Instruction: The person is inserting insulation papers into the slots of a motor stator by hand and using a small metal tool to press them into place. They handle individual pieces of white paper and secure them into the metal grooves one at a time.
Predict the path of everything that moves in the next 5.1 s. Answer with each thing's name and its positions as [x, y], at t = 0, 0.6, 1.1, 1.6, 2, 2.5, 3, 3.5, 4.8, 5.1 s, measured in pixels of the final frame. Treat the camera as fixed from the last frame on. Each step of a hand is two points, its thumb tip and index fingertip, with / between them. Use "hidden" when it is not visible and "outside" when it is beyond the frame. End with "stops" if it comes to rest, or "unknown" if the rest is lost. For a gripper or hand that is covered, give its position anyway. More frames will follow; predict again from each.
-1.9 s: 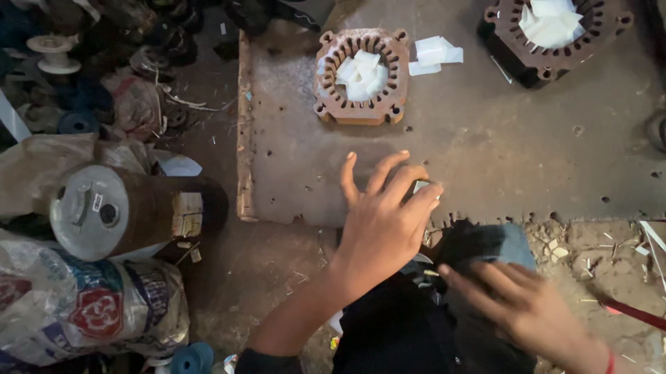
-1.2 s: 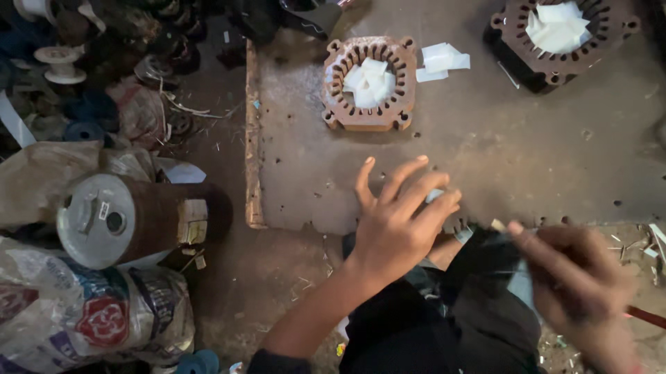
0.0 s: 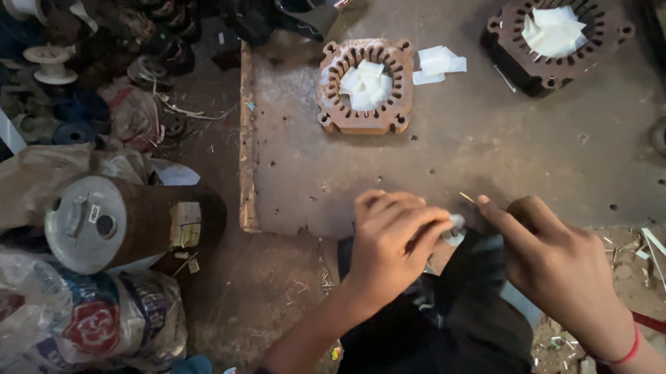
small flat screwdriver: [477, 204] [467, 216] [471, 225] [533, 171] [538, 167] [575, 165] [592, 166] [597, 168] stops
white insulation paper piece: [455, 221] [444, 209] [438, 208] hidden hidden hidden hidden hidden hidden hidden
left hand: [449, 223]/[444, 214] [456, 238]/[452, 215] [464, 235]/[451, 203] [396, 177]/[413, 163] [369, 76]/[385, 42] [447, 74]/[455, 44] [456, 89]/[461, 61] [461, 96]/[467, 79] [470, 130]/[468, 113] [449, 126]/[465, 117]
right hand: [514, 241]/[482, 202] [518, 262]/[474, 208] [523, 257]/[479, 215] [555, 189]/[532, 168] [557, 186]/[538, 164] [580, 185]/[569, 168] [593, 185]/[581, 167] [605, 185]/[593, 166] [602, 190]/[592, 171] [597, 187]/[588, 170]

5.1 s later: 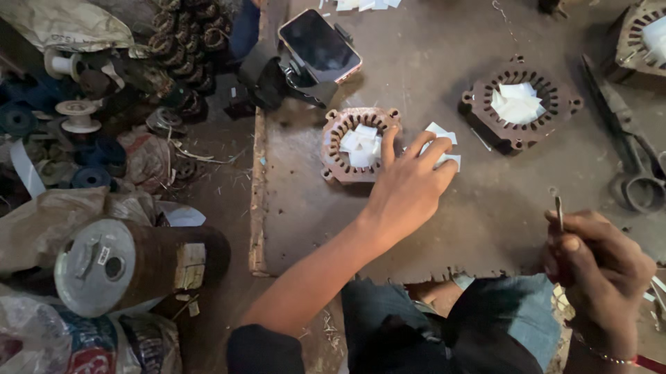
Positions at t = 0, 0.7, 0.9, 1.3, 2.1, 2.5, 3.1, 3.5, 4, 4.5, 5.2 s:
small flat screwdriver: [560, 222] [560, 225] [519, 233] [458, 259] [451, 257] [453, 313] [448, 255] [444, 266] [443, 273] [496, 226] [512, 220]
white insulation paper piece: hidden [431, 224] [430, 238] [426, 240] [427, 239] [425, 238] [418, 250] [415, 248] [417, 248] hidden hidden
white insulation paper piece: [447, 163] [460, 170] [460, 170] [460, 170] [460, 170] [460, 170] [460, 170] [460, 170] [460, 170] [460, 170] [441, 211]
left hand: [434, 180]/[447, 173] [423, 260]/[433, 229] [423, 273]/[434, 244] [422, 278]/[431, 251] [426, 275]/[433, 238] [416, 253]/[430, 248] [413, 284]/[423, 257] [415, 284]/[421, 264] [430, 284]/[419, 251] [356, 143]/[368, 119] [443, 240]/[451, 223]
right hand: [564, 236]/[555, 220] [565, 236]/[556, 222] [528, 251]/[522, 232] [506, 312]/[463, 254] [491, 294]/[453, 249] [495, 345]/[456, 302] [491, 295]/[450, 254] [491, 304]/[446, 256] [502, 298]/[454, 264] [512, 239]/[493, 223] [521, 235]/[509, 220]

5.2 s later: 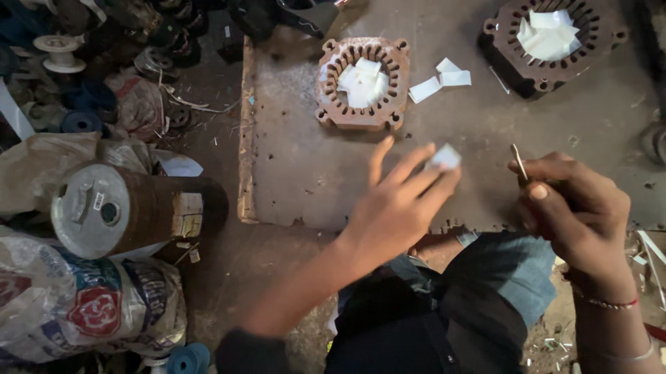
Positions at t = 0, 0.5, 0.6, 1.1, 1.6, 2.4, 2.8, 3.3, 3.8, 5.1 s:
small flat screwdriver: [522, 171] [455, 205] [447, 218] [449, 227] [482, 237] [440, 209] [441, 226] [508, 170] [513, 169] [449, 220]
white insulation paper piece: [444, 160] [427, 204] [425, 204] [423, 200] [414, 194] [416, 202] hidden hidden hidden hidden
white insulation paper piece: hidden hidden hidden hidden hidden hidden hidden hidden [424, 87] [426, 200]
left hand: [444, 191]/[455, 173] [424, 240]/[439, 217] [418, 240]/[428, 218] [424, 236]/[435, 204] [412, 215]/[426, 202] [409, 231]/[420, 211] [418, 229]/[423, 209] [347, 66]/[368, 48] [433, 106]/[430, 83] [426, 229]/[434, 200]
right hand: [531, 187]/[519, 171] [510, 258]/[461, 207] [505, 268]/[452, 212] [507, 262]/[455, 224] [529, 271]/[490, 238] [484, 256]/[446, 207] [506, 255]/[448, 217] [522, 185]/[513, 169] [524, 186]/[519, 171] [498, 248]/[455, 214]

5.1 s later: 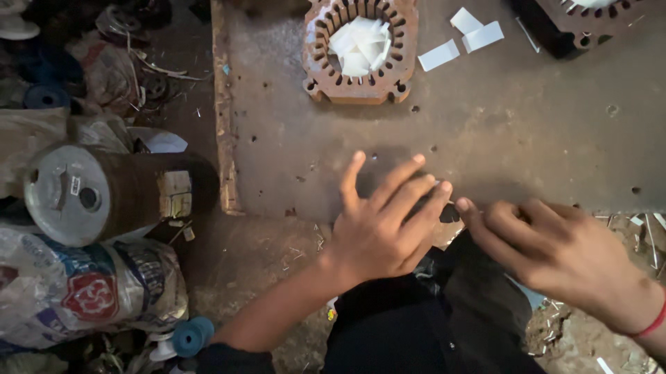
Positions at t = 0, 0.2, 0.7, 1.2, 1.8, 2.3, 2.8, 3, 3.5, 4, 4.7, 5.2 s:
small flat screwdriver: [457, 205] [454, 214] [475, 208] [451, 191] [527, 161] [538, 159] [533, 172] [490, 197] [466, 189] [466, 253] [459, 198] [456, 214]
white insulation paper strip: [438, 55] [438, 55] [438, 55] [438, 55] [438, 55] [438, 55] [446, 180] [444, 187] [441, 185] [442, 174] [439, 190] [439, 191]
left hand: [434, 220]/[444, 187] [448, 211]/[441, 191] [440, 217]/[436, 192] [428, 228]/[435, 202] [376, 120]/[399, 111] [397, 81]/[414, 49] [441, 215]/[455, 185] [440, 227]/[464, 200] [438, 213]/[447, 185] [449, 231]/[450, 196] [428, 226]/[441, 201] [444, 226]/[443, 191]
right hand: [510, 235]/[464, 199] [513, 248]/[463, 215] [539, 255]/[488, 207] [505, 242]/[464, 192] [543, 181]/[529, 153] [552, 176]/[534, 147] [546, 186]/[532, 157] [532, 220]/[503, 186] [512, 252]/[478, 189] [517, 283]/[477, 241] [523, 243]/[469, 192] [529, 245]/[476, 207]

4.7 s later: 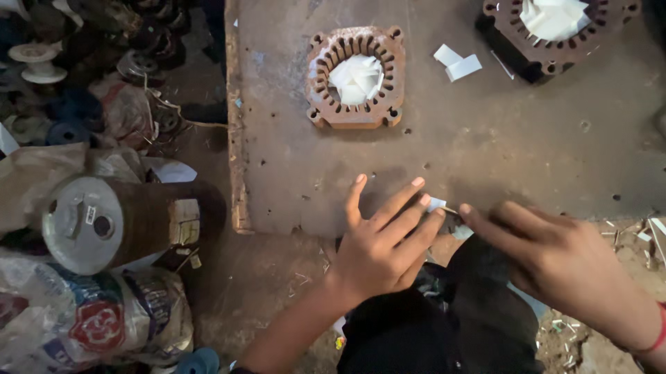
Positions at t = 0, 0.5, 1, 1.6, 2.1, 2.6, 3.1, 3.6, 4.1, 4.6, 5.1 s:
small flat screwdriver: [456, 213] [454, 228] [548, 181] [582, 179] [577, 181] [581, 179] [572, 173] [461, 199] [457, 204] [446, 274] [482, 246]
white insulation paper strip: [464, 68] [464, 68] [464, 68] [464, 68] [459, 105] [443, 119] [428, 193] [441, 205] [427, 201] [435, 197] [437, 206]
left hand: [426, 239]/[437, 215] [441, 238]/[438, 206] [339, 57]/[365, 38] [416, 99]/[436, 71] [437, 129]/[451, 117] [453, 133]/[461, 115] [448, 237]/[446, 204] [433, 236]/[447, 214] [431, 231]/[438, 200] [426, 219]/[432, 210] [436, 233]/[443, 206]
right hand: [519, 254]/[464, 207] [525, 256]/[472, 222] [556, 193]/[542, 180] [581, 192]/[574, 175] [579, 191]/[569, 175] [585, 190]/[572, 173] [575, 185]/[561, 176] [504, 243]/[468, 197] [504, 248]/[464, 200] [486, 303]/[455, 266] [507, 279]/[491, 240]

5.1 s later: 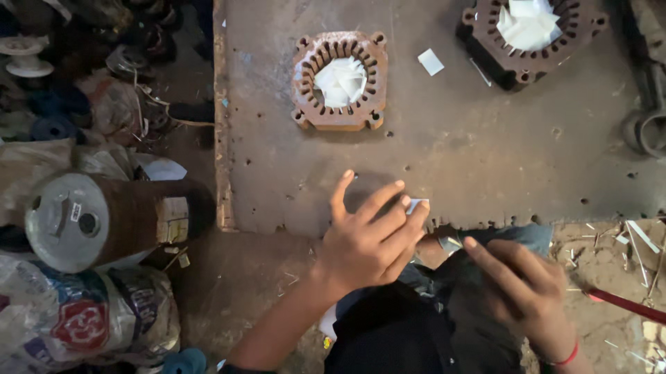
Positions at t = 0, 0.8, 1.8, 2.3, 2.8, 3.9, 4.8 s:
small flat screwdriver: [462, 245] [438, 228] [481, 148] [483, 151] [494, 148] [550, 132] [550, 132]
small white insulation paper piece: [431, 61] [431, 61] [425, 53] [419, 199] hidden hidden hidden
bunch of white insulation papers: hidden hidden hidden hidden hidden [541, 31] [444, 57]
left hand: [417, 232]/[424, 206] [427, 234]/[419, 205] [395, 96]/[428, 60] [422, 240]/[417, 207] [329, 55]/[346, 42] [528, 12]/[533, 13] [444, 39]/[430, 23]
right hand: [485, 277]/[470, 239] [497, 255]/[449, 219] [497, 164]/[484, 155] [495, 166]/[488, 153] [505, 165]/[496, 152] [553, 149]/[545, 140] [553, 145]/[543, 139]

